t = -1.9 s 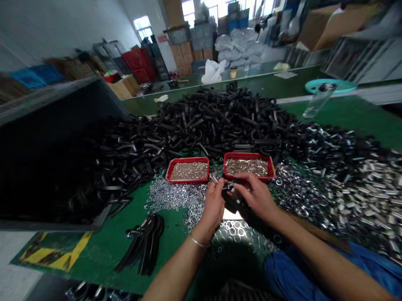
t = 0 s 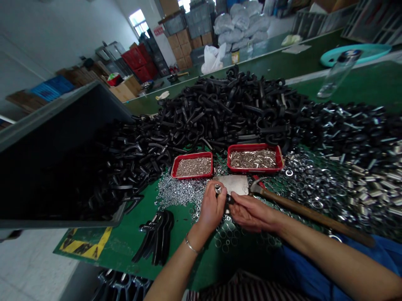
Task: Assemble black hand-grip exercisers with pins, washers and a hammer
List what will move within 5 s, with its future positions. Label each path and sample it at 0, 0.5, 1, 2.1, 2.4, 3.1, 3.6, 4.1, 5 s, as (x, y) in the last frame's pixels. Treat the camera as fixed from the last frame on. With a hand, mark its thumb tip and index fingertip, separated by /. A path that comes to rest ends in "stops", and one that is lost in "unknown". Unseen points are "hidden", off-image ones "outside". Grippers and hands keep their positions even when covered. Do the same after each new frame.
wooden-handled claw hammer: (301, 211) (301, 211) (298, 212) (295, 210) (295, 213) (267, 191) (274, 192) (272, 189) (291, 207)
black grip handle with spring adjuster: (227, 200) (226, 201) (231, 191) (225, 194) (225, 194) (225, 192) (224, 193) (222, 195) (246, 200)
left hand: (224, 188)/(225, 189) (221, 189)/(223, 192) (240, 192)/(236, 191) (240, 157)/(240, 161) (235, 159)/(235, 160) (223, 183)/(222, 187) (235, 196)/(226, 183) (233, 202)/(218, 180) (209, 152)/(206, 151)
right hand: (232, 192)/(232, 213) (229, 196)/(230, 208) (279, 202)/(285, 202) (275, 195)/(279, 194) (281, 189)/(281, 185) (253, 179)/(247, 172) (268, 194)/(258, 179) (257, 189)/(248, 177) (245, 184)/(245, 191)

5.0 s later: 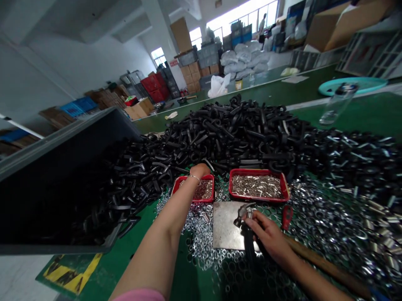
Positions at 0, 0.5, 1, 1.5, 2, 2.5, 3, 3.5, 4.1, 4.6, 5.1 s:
wooden-handled claw hammer: (300, 249) (300, 249) (300, 249) (300, 249) (300, 249) (300, 249) (300, 249) (299, 253) (342, 254) stops
black grip handle with spring adjuster: (248, 237) (250, 241) (253, 224) (244, 225) (243, 235) (237, 238) (228, 251) (221, 244) (232, 237) stops
black hooked grip handle: (207, 164) (209, 164) (194, 159) (214, 212) (225, 226) (223, 215) (221, 239) (208, 227) (225, 222) (225, 222) (229, 221)
left hand: (210, 174)/(207, 173) (209, 168)/(205, 168) (185, 160)/(179, 156) (217, 219)/(216, 205) (224, 208)/(232, 214) (224, 215)/(226, 211) (233, 264)/(225, 232) (221, 233)/(221, 227) (239, 187)/(241, 188) (243, 183)/(244, 183) (231, 214)/(233, 213)
right hand: (247, 218)/(247, 225) (247, 218)/(249, 225) (255, 215)/(249, 216) (233, 199)/(237, 205) (234, 207)/(239, 212) (231, 212)/(237, 220) (222, 237)/(223, 240) (264, 229)/(254, 216) (260, 193)/(261, 194) (249, 182)/(248, 183) (259, 209)/(259, 204)

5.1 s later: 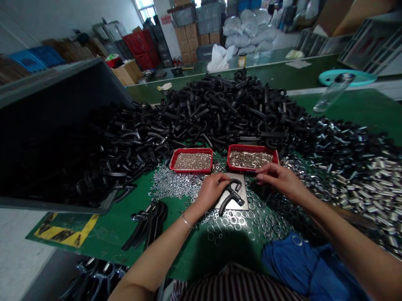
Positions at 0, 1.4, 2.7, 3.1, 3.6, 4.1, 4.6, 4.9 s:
wooden-handled claw hammer: (317, 204) (314, 204) (307, 218) (306, 217) (296, 213) stops
black grip handle with spring adjuster: (227, 199) (230, 196) (265, 223) (261, 213) (244, 210) (222, 196) stops
black hooked grip handle: (226, 186) (224, 185) (250, 220) (247, 215) (237, 208) (233, 192) stops
red-handled pick tool: (274, 182) (274, 182) (274, 182) (274, 182) (278, 177) (257, 175) (233, 172) (234, 170)
left hand: (230, 179)/(232, 179) (229, 197)/(231, 185) (229, 194)/(223, 177) (284, 234)/(274, 218) (241, 197)/(243, 188) (221, 195)/(222, 186) (226, 199)/(223, 185) (227, 198)/(222, 185)
right hand: (256, 174)/(256, 172) (284, 194)/(289, 193) (280, 192)/(280, 199) (276, 188)/(277, 195) (270, 176)/(279, 185) unknown

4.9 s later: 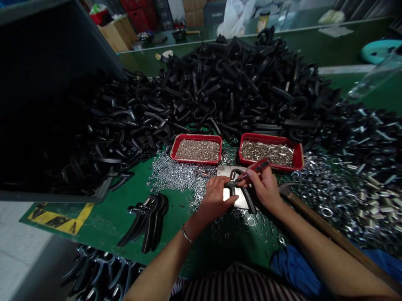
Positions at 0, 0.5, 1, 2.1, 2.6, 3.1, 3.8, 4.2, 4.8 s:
black hooked grip handle: (247, 192) (246, 196) (246, 195) (246, 194) (246, 197) (246, 197) (246, 197) (249, 203) (246, 196)
red-handled pick tool: (254, 170) (238, 166) (252, 168) (257, 197) (267, 211) stops
left hand: (236, 197)/(232, 182) (237, 197)/(232, 182) (237, 198)/(234, 182) (238, 201)/(235, 182) (189, 148)/(190, 149) (191, 149)/(193, 150) (220, 194)/(221, 191) (234, 192)/(237, 191) (238, 184)/(235, 185)
right hand: (249, 170)/(250, 170) (232, 172)/(236, 173) (246, 169)/(249, 170) (255, 200)/(259, 201) (215, 154)/(216, 156) (206, 150)/(206, 153) (254, 185)/(253, 185) (211, 152)/(212, 154) (209, 151)/(210, 151)

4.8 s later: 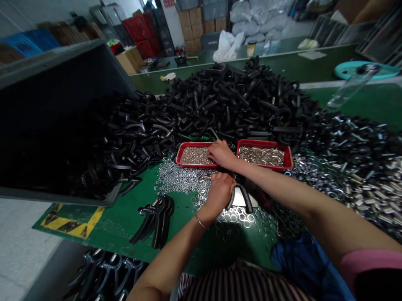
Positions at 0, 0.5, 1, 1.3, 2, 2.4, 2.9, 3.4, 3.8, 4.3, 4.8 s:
wooden-handled claw hammer: (312, 213) (312, 213) (312, 213) (312, 213) (314, 214) (309, 209) (289, 214) (291, 216) (292, 216) (283, 182) (273, 190)
left hand: (236, 183)/(234, 184) (235, 189)/(239, 184) (197, 155)/(199, 155) (198, 155)/(200, 155) (211, 175)/(213, 174) (223, 177)/(226, 174) (229, 174)/(231, 176) (236, 170)/(238, 172) (237, 174)/(237, 175) (237, 189)/(238, 185) (237, 192)/(232, 188)
right hand: (209, 155)/(210, 156) (237, 167)/(240, 167) (244, 184)/(246, 186) (237, 185)/(239, 187) (287, 200)/(294, 198) (284, 198)/(288, 201) (264, 189)/(264, 199) (272, 190)/(267, 197) (272, 189)/(267, 197) (262, 172)/(266, 182) (254, 185)/(258, 191)

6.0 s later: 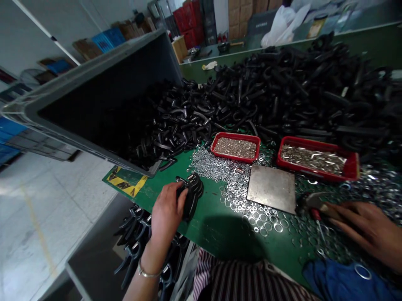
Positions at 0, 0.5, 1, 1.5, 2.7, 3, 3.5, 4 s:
black grip handle with spring adjuster: (182, 192) (190, 196) stops
metal spring with black adjuster: hidden (240, 172) (269, 188) (294, 190) (288, 180) (293, 183) (296, 193) (273, 164)
black grip handle: hidden hidden hidden hidden (181, 153) (269, 193) (283, 204) (272, 185)
left hand: (188, 193)/(187, 187) (220, 182)/(218, 180) (242, 178)/(241, 177) (291, 186)/(286, 185) (186, 155)/(182, 144) (275, 183)/(272, 179) (302, 200)/(296, 200) (282, 168)/(277, 173)

